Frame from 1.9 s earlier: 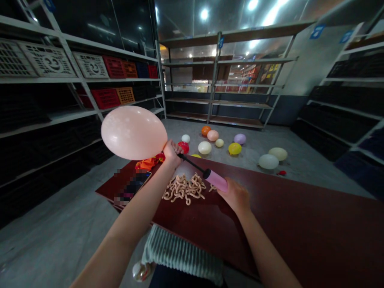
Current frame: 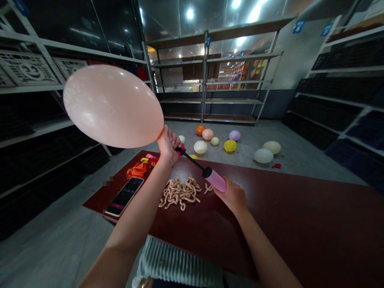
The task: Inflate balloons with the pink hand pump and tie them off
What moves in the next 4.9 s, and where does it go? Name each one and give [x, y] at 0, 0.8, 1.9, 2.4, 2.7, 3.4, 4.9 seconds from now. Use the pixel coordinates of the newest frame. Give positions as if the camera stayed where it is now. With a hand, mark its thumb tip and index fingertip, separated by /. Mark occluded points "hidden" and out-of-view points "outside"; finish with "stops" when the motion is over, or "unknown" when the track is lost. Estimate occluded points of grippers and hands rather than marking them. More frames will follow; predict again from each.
peach balloon: [113, 106] [164, 126] [110, 121] [149, 138] [146, 155] [116, 151] [115, 159]
pink hand pump: [214, 179] [217, 175] [226, 173] [226, 174] [218, 176] [221, 177] [218, 180]
left hand: [167, 125]/[169, 139] [201, 139]/[200, 152] [168, 121]/[180, 135] [195, 141]/[203, 155] [181, 151]/[188, 163] [159, 145]/[164, 157] [155, 149]/[160, 162]
right hand: [217, 186]/[221, 183] [219, 182]/[224, 181] [227, 181]/[235, 177] [228, 180]/[234, 176] [225, 182]/[229, 175] [231, 181]/[232, 174] [227, 184]/[227, 178]

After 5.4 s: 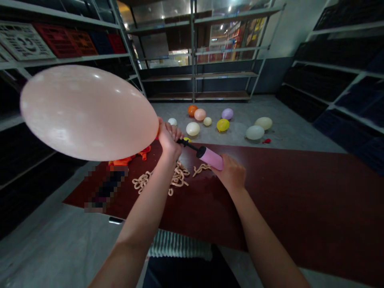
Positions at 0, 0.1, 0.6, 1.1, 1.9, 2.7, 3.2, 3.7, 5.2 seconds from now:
peach balloon: [89, 113] [122, 115] [121, 138] [68, 158] [134, 126] [118, 135] [163, 130] [198, 127] [189, 126]
pink hand pump: [210, 158] [211, 156] [205, 160] [204, 164] [208, 159] [207, 176] [208, 192] [203, 185] [203, 185]
left hand: [159, 116]/[170, 134] [173, 118]/[182, 136] [167, 134]/[173, 147] [134, 142]/[139, 153] [175, 127]/[180, 142] [163, 141]/[166, 153] unknown
right hand: [214, 165]/[221, 160] [214, 164]/[221, 159] [212, 165]/[216, 160] [212, 170]/[214, 162] [212, 166]/[218, 161] [193, 171]/[188, 162] [190, 198]/[180, 181] [198, 160]/[187, 151] [195, 156]/[193, 156]

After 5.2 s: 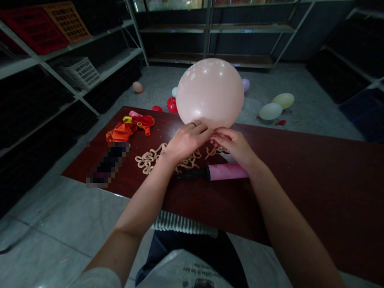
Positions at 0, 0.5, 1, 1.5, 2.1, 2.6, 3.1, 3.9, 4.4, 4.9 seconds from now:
peach balloon: [210, 94] [213, 88] [217, 86] [218, 86] [215, 88] [215, 88] [210, 88] [199, 97] [200, 97] [196, 98]
beige string piece: hidden hidden [204, 150] [207, 136] [197, 132] [195, 132] [220, 143] [216, 141] [221, 137] [220, 136]
left hand: [209, 137]/[211, 134] [201, 145]/[204, 144] [206, 148]/[205, 148] [207, 129]/[204, 132] [197, 121]/[196, 122] [197, 119]/[193, 120] [219, 140]/[226, 138] [215, 138]/[214, 134] [213, 140]/[220, 133] [216, 137]/[218, 132]
right hand: [212, 137]/[209, 136] [217, 130]/[217, 127] [220, 128]/[220, 126] [219, 129]/[219, 127] [219, 129]/[219, 127] [218, 130]/[218, 128] [214, 135]/[213, 133] [209, 141]/[207, 140] [212, 138]/[212, 134] [212, 138]/[213, 136]

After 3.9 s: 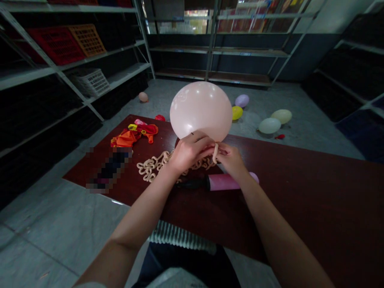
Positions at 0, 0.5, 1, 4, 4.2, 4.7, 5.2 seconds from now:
peach balloon: [201, 111] [202, 111] [198, 112] [202, 93] [209, 90] [240, 70] [244, 89]
beige string piece: [215, 152] [220, 148] [220, 147] hidden [242, 119] [240, 110] [228, 101]
left hand: [214, 149]/[214, 145] [213, 151]/[219, 144] [215, 148]/[217, 144] [246, 129]/[247, 131] [240, 120]/[237, 125] [230, 110]/[227, 110] [220, 85]/[214, 98]
right hand: [209, 151]/[207, 151] [212, 149]/[212, 145] [212, 148]/[213, 147] [248, 103]/[250, 110] [249, 100]/[249, 110] [246, 97]/[243, 118] [229, 113]/[227, 124]

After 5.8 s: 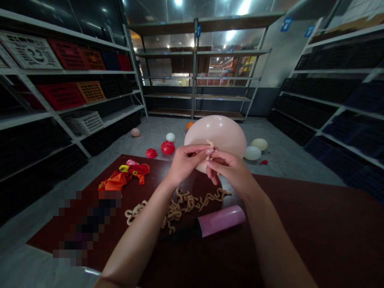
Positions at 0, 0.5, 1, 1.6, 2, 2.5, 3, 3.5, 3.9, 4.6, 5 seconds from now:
peach balloon: [215, 140] [217, 137] [216, 134] [219, 136] [219, 138] [215, 131] [212, 134] [214, 130] [221, 134] [217, 135] [211, 131]
beige string piece: [211, 150] [197, 152] [225, 157] [225, 156] [222, 155] [228, 150] [221, 151] [207, 148] [209, 146] [217, 145] [214, 146]
left hand: [211, 151]/[214, 150] [207, 144]/[196, 148] [212, 154]/[222, 148] [216, 154]/[223, 145] [215, 149]/[211, 151] [215, 152]/[216, 144] [215, 154]/[218, 149] [209, 149]/[211, 155] [214, 150]/[212, 153] [206, 144]/[210, 144] [215, 149]/[215, 151]
right hand: [206, 160]/[207, 165] [204, 153]/[204, 156] [214, 149]/[215, 155] [216, 147]/[217, 157] [213, 150]/[215, 160] [219, 146]/[219, 156] [218, 147]/[215, 154] [213, 153]/[209, 155] [219, 148]/[214, 152] stops

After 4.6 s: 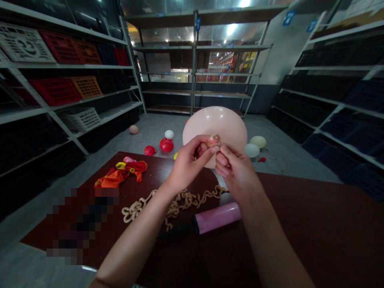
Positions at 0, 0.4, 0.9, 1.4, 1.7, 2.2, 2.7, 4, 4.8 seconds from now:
peach balloon: [215, 131] [210, 127] [216, 118] [230, 120] [223, 118] [207, 125] [211, 112] [177, 170] [177, 170]
beige string piece: [215, 142] [212, 143] [199, 144] [204, 140] [205, 145] [189, 146] [207, 147] hidden hidden
red uninflated balloon: [140, 166] [140, 166] [140, 166] [140, 166] [140, 166] [140, 166] [140, 166] hidden [107, 156]
left hand: [204, 141]/[208, 141] [213, 146]/[213, 148] [194, 134]/[192, 143] [210, 143]/[207, 135] [202, 138]/[210, 135] [172, 125]/[183, 138] [188, 131]/[198, 142] [133, 172]/[137, 166] [112, 161]/[116, 161]
right hand: [218, 142]/[214, 148] [217, 144]/[213, 149] [205, 148]/[202, 154] [212, 146]/[208, 151] [211, 147]/[207, 152] [202, 154]/[201, 162] [217, 149]/[212, 149] [192, 218]/[192, 210] [202, 233]/[199, 214]

